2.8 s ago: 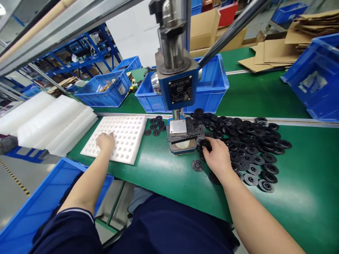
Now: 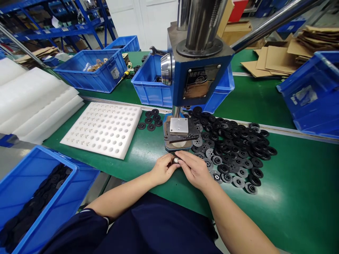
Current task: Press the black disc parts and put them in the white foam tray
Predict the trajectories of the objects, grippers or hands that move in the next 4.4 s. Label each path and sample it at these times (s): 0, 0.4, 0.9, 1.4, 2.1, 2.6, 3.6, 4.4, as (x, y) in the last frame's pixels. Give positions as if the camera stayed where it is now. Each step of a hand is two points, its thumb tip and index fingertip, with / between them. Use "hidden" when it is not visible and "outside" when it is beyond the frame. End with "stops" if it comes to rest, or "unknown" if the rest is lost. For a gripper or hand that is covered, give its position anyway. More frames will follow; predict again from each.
right hand: (181, 161)/(174, 154) (180, 162)/(174, 153) (180, 162)/(174, 152) (181, 161)/(175, 153) (180, 159)/(176, 155) (182, 158)/(175, 150) (179, 159)/(174, 155) (202, 145)/(199, 140)

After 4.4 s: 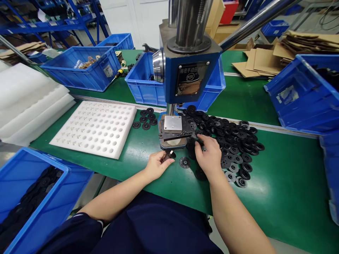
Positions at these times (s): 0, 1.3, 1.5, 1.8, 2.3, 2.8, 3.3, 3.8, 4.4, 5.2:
black plastic disc: (201, 142) (210, 141) (212, 142) (178, 160) (182, 153) (177, 157) (179, 157) (178, 158) (178, 151) (171, 157)
left hand: (174, 159)/(165, 163) (174, 160)/(170, 159) (173, 159)/(170, 159) (173, 158)/(169, 158) (173, 158)/(169, 159) (173, 157)/(170, 157) (173, 158)/(170, 158) (173, 158)/(170, 158) (170, 156)/(169, 161) (168, 158)/(174, 153)
right hand: (196, 143)/(193, 137) (207, 139)/(207, 139) (205, 139)/(206, 138) (180, 155)/(177, 154) (181, 152)/(178, 149) (174, 160)/(173, 160) (175, 161)/(174, 157) (174, 161)/(174, 155) (177, 155)/(179, 148) (171, 162)/(169, 150)

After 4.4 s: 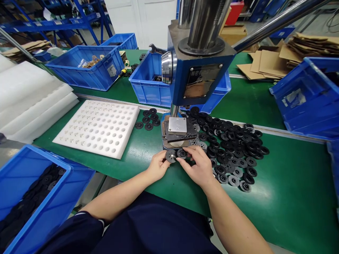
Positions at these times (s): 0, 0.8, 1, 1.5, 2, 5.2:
black plastic disc: (171, 156) (171, 159) (171, 160) (171, 160) (171, 158) (177, 118)
black plastic disc: (182, 153) (174, 158) (173, 160) (173, 160) (174, 158) (182, 115)
left hand: (173, 157)/(171, 162) (171, 159)/(177, 154) (170, 160)/(178, 155) (171, 160)/(178, 156) (172, 159)/(176, 158) (189, 118)/(188, 115)
right hand: (180, 157)/(182, 149) (174, 164)/(173, 152) stops

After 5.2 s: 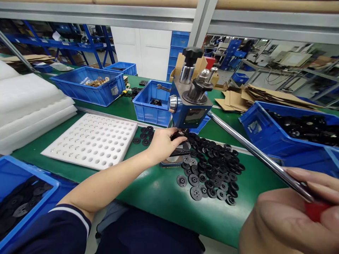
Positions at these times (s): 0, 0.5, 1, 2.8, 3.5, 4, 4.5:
small metal rotor with shaft: hidden hidden hidden (162, 171) (158, 178) (156, 178) (155, 179)
black plastic disc: (175, 136) (176, 137) (174, 138) (167, 171) (163, 178) stops
black plastic disc: (180, 134) (179, 135) (178, 136) (170, 171) (166, 179) stops
chrome press lever with red grip: hidden hidden (234, 154) (255, 88) (255, 88) hidden hidden
left hand: (185, 137)/(184, 134) (186, 138)/(183, 137) (185, 138)/(180, 137) (166, 173)/(163, 169) (164, 180)/(164, 177) stops

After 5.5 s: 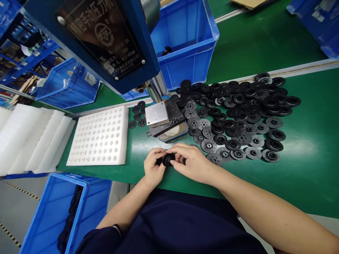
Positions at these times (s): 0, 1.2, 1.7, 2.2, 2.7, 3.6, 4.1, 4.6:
small metal rotor with shaft: (159, 162) (161, 159) (159, 158) (159, 161) (161, 162) (158, 159) (144, 153) hidden
black plastic disc: (166, 160) (168, 156) (165, 155) (166, 158) (167, 159) (163, 157) (150, 151) hidden
black plastic disc: (169, 159) (171, 156) (168, 155) (169, 159) (170, 160) (166, 157) (153, 151) (163, 164)
left hand: (168, 158)/(166, 155) (169, 156)/(168, 154) (168, 156)/(166, 152) (167, 157)/(167, 154) (167, 157)/(168, 156) (170, 157)/(163, 155) (143, 156)/(141, 151) (166, 167)/(162, 160)
right hand: (174, 159)/(165, 155) (179, 152)/(168, 153) (175, 152)/(173, 153) (172, 160)/(172, 157) (173, 161)/(173, 159) (172, 158)/(172, 156) (176, 149)/(175, 152) (164, 175)/(160, 157)

